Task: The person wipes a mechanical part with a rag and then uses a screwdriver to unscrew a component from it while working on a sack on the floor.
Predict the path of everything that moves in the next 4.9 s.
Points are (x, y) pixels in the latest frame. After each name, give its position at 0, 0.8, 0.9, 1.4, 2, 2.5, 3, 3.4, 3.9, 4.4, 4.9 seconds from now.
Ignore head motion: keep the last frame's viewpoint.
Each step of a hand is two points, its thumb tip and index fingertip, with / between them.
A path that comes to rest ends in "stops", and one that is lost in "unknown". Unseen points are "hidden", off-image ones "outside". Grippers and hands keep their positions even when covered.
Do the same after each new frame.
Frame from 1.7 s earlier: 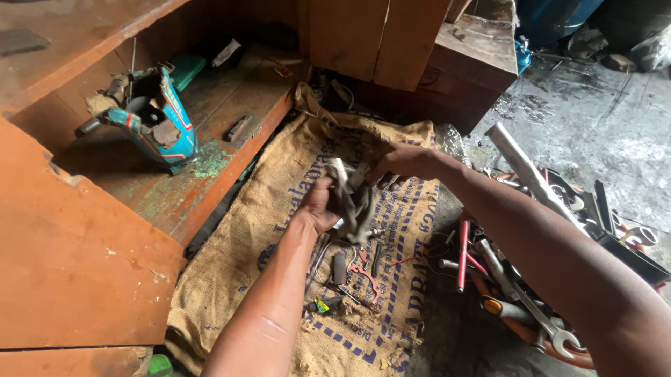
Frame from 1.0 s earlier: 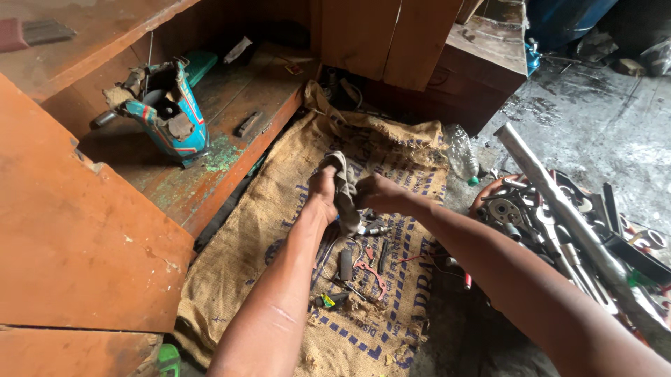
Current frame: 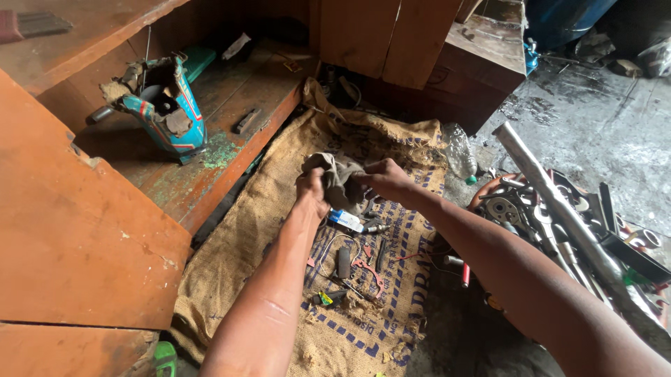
grey rag: (339, 180) (340, 180) (344, 176) (344, 181) (343, 190) (341, 188) (327, 191) (337, 203) (324, 200) (330, 190) (333, 190)
left hand: (329, 166)/(339, 173) (332, 172)/(339, 164) (331, 175)/(338, 163) (327, 171)/(333, 163) (331, 183)/(330, 179) (333, 175)/(334, 171) (315, 154)/(339, 168) (333, 169)/(347, 181) (320, 169)/(330, 176) (319, 173)/(329, 166) (326, 181)/(337, 169)
right hand: (355, 174)/(359, 176) (363, 174)/(365, 177) (366, 173)/(367, 175) (366, 172)/(368, 176) (362, 180)/(360, 177) (361, 153)/(355, 159) (361, 151)/(358, 155) (344, 168)/(355, 173) (342, 191)/(343, 193) (342, 178)/(344, 183) (340, 159)/(343, 170)

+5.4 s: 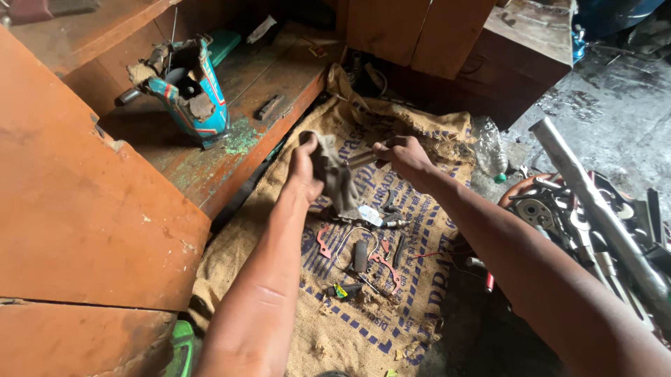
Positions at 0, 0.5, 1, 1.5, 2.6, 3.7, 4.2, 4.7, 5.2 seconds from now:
grey rag: (333, 175) (343, 175) (334, 146) (334, 162) (327, 182) (330, 172) (345, 190) (357, 189) (379, 197)
cylindrical steel socket: (363, 159) (361, 169) (358, 166) (365, 162) (395, 154) (373, 149) (351, 161) (329, 173) (309, 184)
left hand: (315, 137)/(329, 140) (341, 140)/(348, 146) (320, 124)/(336, 126) (308, 126)/(332, 134) (310, 148)/(319, 147) (301, 132)/(336, 147) (344, 159)/(350, 169) (349, 174)/(346, 178) (298, 159)/(319, 171)
right hand: (375, 146)/(376, 159) (370, 155)/(378, 180) (369, 167)/(369, 177) (370, 166)/(375, 162) (394, 162)/(392, 151) (368, 161)/(378, 156) (356, 165)/(350, 161) (382, 155)/(373, 164) (381, 171)/(381, 167)

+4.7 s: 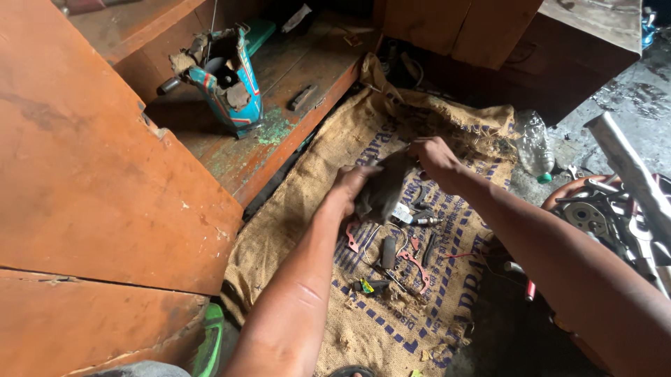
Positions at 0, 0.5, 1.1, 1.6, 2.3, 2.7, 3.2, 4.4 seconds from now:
grey rag: (385, 186) (407, 196) (399, 198) (388, 178) (365, 181) (367, 185) (389, 191) (395, 189)
cylindrical steel socket: (358, 169) (336, 180) (360, 173) (372, 154) (345, 162) (329, 174) (336, 173) hidden
left hand: (377, 171)/(374, 174) (327, 153)/(347, 167) (354, 160)/(356, 150) (370, 149)/(374, 135) (323, 145)/(334, 161) (307, 156)/(312, 156) (318, 141)/(335, 158) (380, 198)/(376, 197)
right hand: (413, 153)/(403, 162) (411, 170)/(411, 165) (395, 166)/(391, 149) (391, 137)/(376, 143) (368, 135)/(363, 149) (386, 138)/(385, 154) (402, 147)/(395, 155) (384, 152)/(374, 153)

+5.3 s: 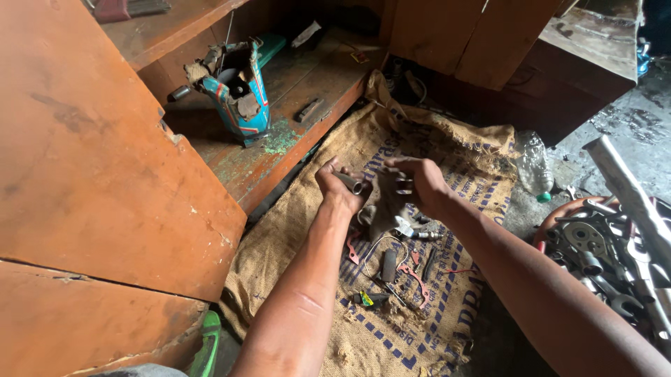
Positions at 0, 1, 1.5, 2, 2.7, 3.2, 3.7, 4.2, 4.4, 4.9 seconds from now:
grey rag: (387, 201) (380, 185) (380, 196) (388, 191) (400, 199) (433, 186) (412, 199) (397, 199) (389, 196) (380, 198)
cylindrical steel socket: (348, 182) (363, 170) (372, 163) hidden hidden (354, 165) (372, 169) (368, 172) (346, 159) hidden
left hand: (337, 162)/(340, 169) (365, 162)/(388, 171) (380, 168)/(383, 151) (372, 164)/(383, 171) (391, 173)/(389, 166) (378, 174)/(370, 179) (391, 169)/(387, 180) (384, 175)/(384, 182) (363, 159)/(360, 173) (360, 185)/(366, 189)
right hand: (396, 167)/(387, 170) (393, 154)/(399, 118) (410, 148)/(404, 155) (382, 188)/(379, 183) (400, 151)/(390, 156) (442, 140)/(431, 133) (418, 158)/(408, 143) (395, 162)/(388, 149) (401, 169)/(394, 161) (366, 167)/(360, 163)

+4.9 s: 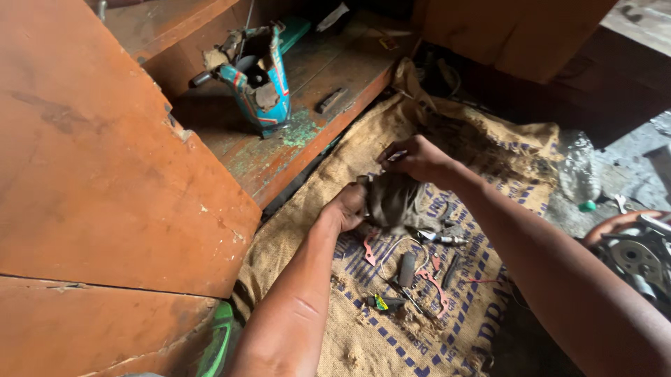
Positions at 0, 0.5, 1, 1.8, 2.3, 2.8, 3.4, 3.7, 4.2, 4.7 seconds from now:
grey rag: (398, 202) (372, 207) (341, 194) (359, 205) (379, 203) (402, 196) (410, 204) (397, 200) (387, 204) (428, 202)
cylindrical steel socket: hidden hidden hidden hidden hidden hidden hidden (358, 166) (373, 169) (389, 173)
green-handled screwdriver: hidden hidden hidden (361, 148) (399, 149) (419, 183) (408, 199) hidden hidden hidden
left hand: (379, 186)/(385, 191) (345, 174)/(355, 175) (305, 160)/(317, 158) (333, 179)/(348, 181) (364, 184)/(383, 190) (404, 181)/(418, 187) (408, 176)/(421, 179) (374, 171)/(382, 172) (362, 167)/(367, 173) (410, 183)/(411, 181)
right hand: (386, 170)/(381, 164) (356, 162)/(348, 149) (342, 157)/(337, 148) (367, 158)/(349, 149) (405, 155)/(399, 146) (421, 176)/(425, 182) (428, 193)/(423, 201) (410, 179)/(403, 189) (388, 198)/(389, 191) (435, 172)/(434, 172)

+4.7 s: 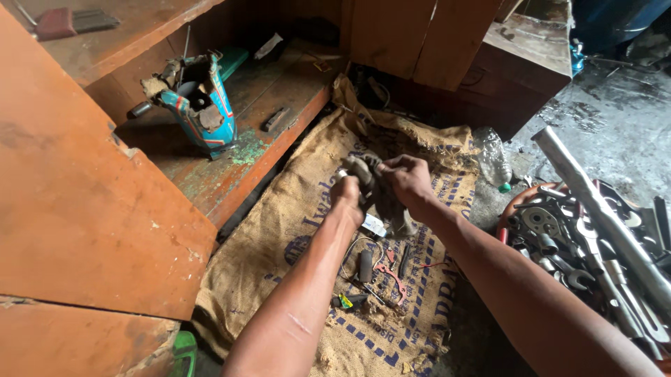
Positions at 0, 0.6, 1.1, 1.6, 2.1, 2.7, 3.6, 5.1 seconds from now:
grey rag: (380, 195) (370, 195) (365, 191) (418, 188) (379, 221) (377, 203) (382, 187) (386, 156)
cylindrical steel socket: (342, 174) hidden hidden (349, 189) (382, 179) (405, 198) hidden hidden
green-handled screwdriver: hidden (368, 163) (355, 179) (340, 196) (368, 174) (411, 202) (626, 231) (622, 241)
left hand: (361, 180)/(363, 179) (357, 169)/(368, 172) (348, 159)/(363, 176) (340, 165)/(352, 176) (378, 162)/(384, 181) (366, 171)/(369, 175) (373, 150)/(379, 151) (386, 126)/(389, 131)
right hand: (380, 166)/(380, 167) (369, 170)/(365, 177) (373, 163)/(372, 168) (412, 162)/(413, 158) (376, 187)/(370, 173) (399, 182)/(396, 177) (610, 222)/(616, 227) (505, 172)/(517, 176)

